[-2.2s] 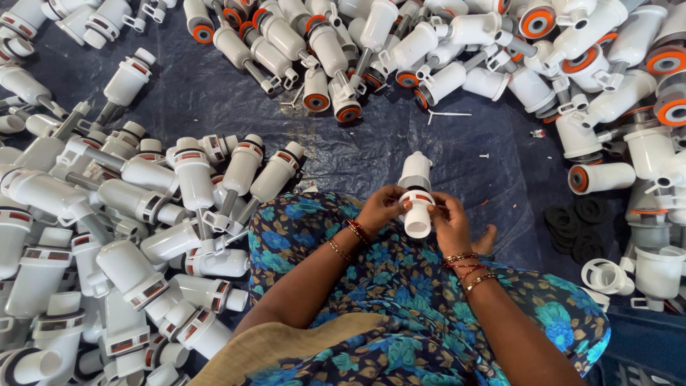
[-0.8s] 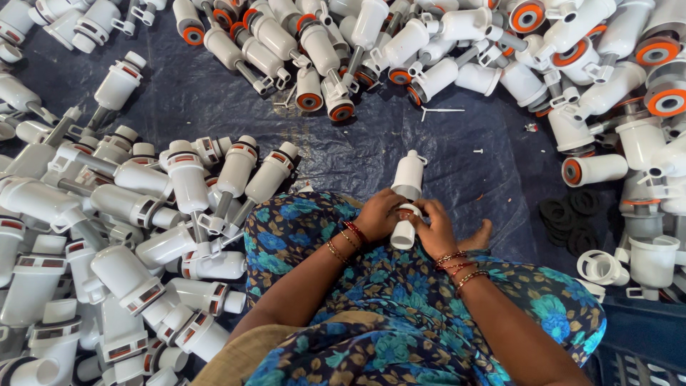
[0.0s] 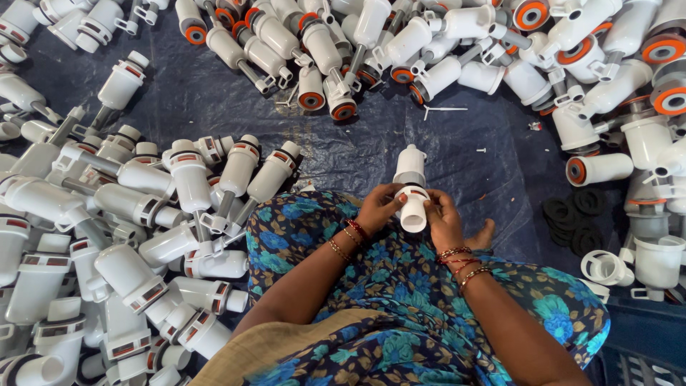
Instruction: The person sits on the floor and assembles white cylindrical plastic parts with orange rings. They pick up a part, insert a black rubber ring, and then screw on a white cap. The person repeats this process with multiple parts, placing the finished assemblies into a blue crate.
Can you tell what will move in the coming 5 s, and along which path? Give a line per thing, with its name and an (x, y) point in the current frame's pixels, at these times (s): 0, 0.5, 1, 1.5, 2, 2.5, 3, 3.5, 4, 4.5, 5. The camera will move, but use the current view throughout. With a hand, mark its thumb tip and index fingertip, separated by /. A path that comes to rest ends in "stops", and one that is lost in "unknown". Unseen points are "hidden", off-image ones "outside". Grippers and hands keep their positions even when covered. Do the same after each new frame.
white and grey valve body with orange ring: (411, 169) (408, 171) (411, 178) (408, 185) stops
white slotted threaded cap: (413, 210) (407, 218) (404, 222) (398, 236) (395, 240) (398, 244) stops
left hand: (404, 197)/(404, 187) (401, 205)/(403, 192) (407, 210)/(403, 195) (403, 224)/(406, 213) (401, 230)/(398, 213) (399, 232)/(400, 219) (402, 233)/(404, 219) (397, 228)/(401, 218) (397, 232)/(403, 221) stops
right hand: (425, 201)/(425, 194) (413, 210)/(420, 194) (415, 213)/(417, 204) (402, 227)/(410, 215) (399, 231)/(409, 220) (400, 237)/(408, 221) (401, 237)/(409, 222) (399, 233)/(407, 220) (398, 237)/(408, 224) stops

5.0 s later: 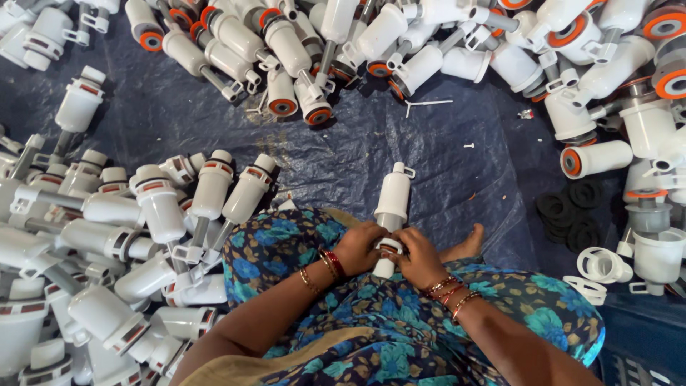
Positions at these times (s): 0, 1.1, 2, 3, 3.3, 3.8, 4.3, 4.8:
white and grey valve body with orange ring: (393, 197) (396, 188) stops
white slotted threaded cap: (386, 258) (386, 235) (387, 223) (389, 223) (389, 225) (387, 226) stops
left hand: (382, 251)/(386, 233) (395, 267)/(387, 210) (397, 248)/(383, 199) (396, 243)/(380, 197) (395, 246)/(384, 200) (395, 245)/(378, 202) (396, 248)/(382, 202) (397, 256)/(382, 207)
right hand: (387, 255)/(393, 237) (395, 230)/(400, 215) (398, 220)/(399, 206) (404, 218)/(405, 202) (402, 219)/(405, 203) (399, 221)/(401, 207) (398, 221)/(402, 206) (394, 223)/(400, 212)

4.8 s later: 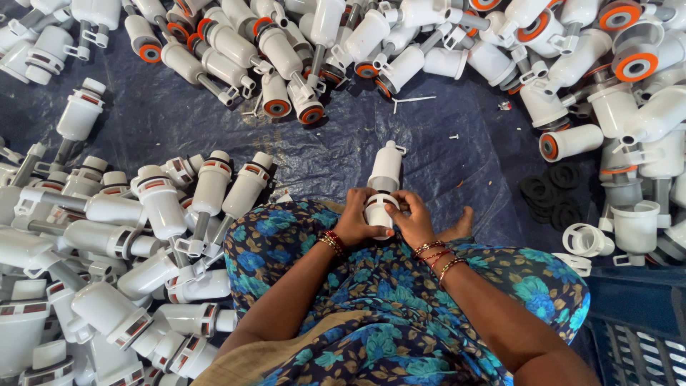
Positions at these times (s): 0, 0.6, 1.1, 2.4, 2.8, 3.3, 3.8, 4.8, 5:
white and grey valve body with orange ring: (385, 170) (384, 172) (385, 172) (384, 170) (383, 167) (383, 170) (382, 176) (380, 194) (381, 195)
white slotted threaded cap: (379, 213) (379, 217) (383, 220) (383, 218) (382, 211) (385, 222) (386, 232) (379, 248) (380, 249)
left hand: (391, 236)/(374, 192) (391, 240)/(375, 193) (391, 246)/(381, 200) (393, 245)/(382, 196) (393, 232)/(372, 193) (395, 248)/(384, 199) (395, 254)/(381, 212) (378, 239)/(373, 223) (377, 241)/(375, 226)
right hand: (386, 206)/(392, 196) (385, 209)/(391, 199) (381, 213)/(388, 200) (384, 212)/(391, 197) (389, 204)/(395, 190) (386, 216)/(392, 197) (382, 225)/(385, 210) (383, 238)/(388, 223) (380, 239)/(386, 225)

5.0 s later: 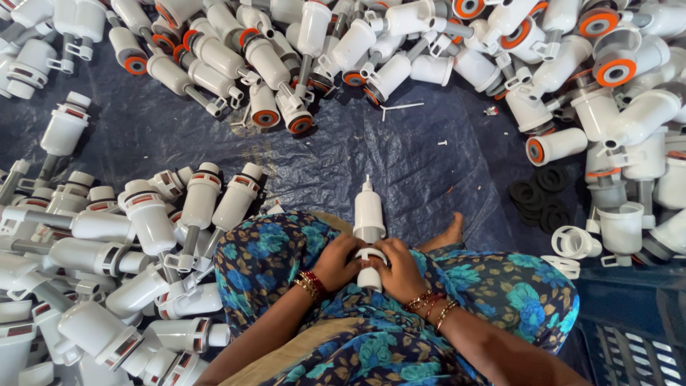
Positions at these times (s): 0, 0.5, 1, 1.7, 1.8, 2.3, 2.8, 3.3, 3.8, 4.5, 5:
white and grey valve body with orange ring: (369, 214) (372, 216) (371, 214) (369, 207) (367, 220) (391, 191) (388, 187) (393, 195) (407, 211) (396, 210) (403, 231)
white slotted threaded cap: (370, 269) (371, 272) (367, 267) (363, 245) (352, 238) (321, 181) (343, 169) (356, 168) (374, 180) (369, 173) (381, 205)
left hand: (367, 262)/(364, 246) (359, 264)/(366, 250) (367, 260)/(365, 244) (373, 265)/(357, 221) (355, 251)/(346, 215) (270, 177)/(325, 161) (351, 161)/(355, 152) (372, 160)/(369, 151) (395, 191)/(398, 167) (388, 171)/(376, 157) (398, 213)/(393, 184)
right hand: (370, 259)/(375, 244) (369, 266)/(373, 251) (369, 258)/(373, 244) (373, 243)/(377, 225) (372, 250)/(381, 211) (390, 209)/(405, 165) (381, 210)/(395, 167) (376, 216)/(406, 169) (389, 233)/(400, 182) (379, 238)/(393, 180) (388, 257)/(378, 200)

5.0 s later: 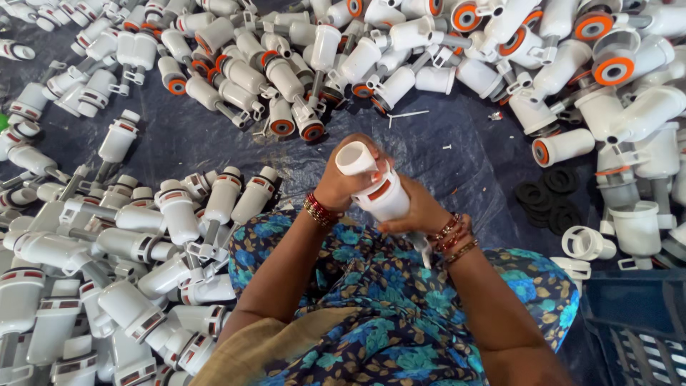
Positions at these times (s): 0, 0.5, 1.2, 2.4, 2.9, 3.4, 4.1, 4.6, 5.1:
white and grey valve body with orange ring: (389, 202) (387, 186) (388, 179) (388, 215) (394, 178) (398, 201) (387, 186) (391, 194) (385, 182)
white slotted threaded cap: (363, 172) (365, 154) (362, 159) (362, 189) (371, 151) (379, 165) (361, 160) (368, 166) (362, 161)
left hand: (378, 178)/(375, 155) (379, 157)/(366, 139) (377, 148)/(365, 138) (383, 198)/(376, 176) (387, 143)/(373, 135) (398, 167)/(387, 149) (376, 147)/(358, 136) (385, 163)/(375, 151) (387, 161)/(371, 150)
right hand: (378, 229)/(373, 182) (370, 206)/(382, 162) (372, 196)/(387, 155) (368, 235)/(373, 176) (382, 190)/(406, 154) (379, 224)/(390, 171) (365, 192)/(399, 159) (369, 204)/(396, 165) (406, 189)/(415, 146)

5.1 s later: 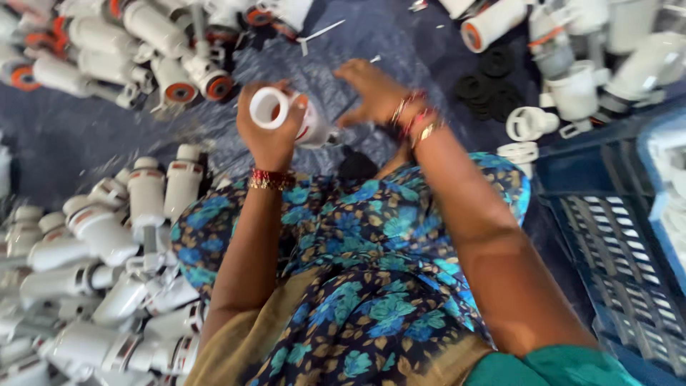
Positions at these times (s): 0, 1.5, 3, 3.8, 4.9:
white and grey valve body with orange ring: (310, 127) (317, 134) (232, 129) hidden hidden
white slotted threaded cap: (275, 109) (311, 120) (216, 129) hidden hidden
black rubber ring: hidden (310, 125) (221, 133) hidden hidden
white and grey valve body with orange ring: outside outside hidden outside (332, 127)
left hand: (305, 102)/(282, 93) (301, 126)/(297, 101) (242, 123)/(209, 112) (280, 141)/(268, 129) (300, 140)/(293, 139)
right hand: (342, 123)/(338, 70) (321, 129)/(317, 102) (387, 65)/(403, 29) outside (521, 74)/(537, 77)

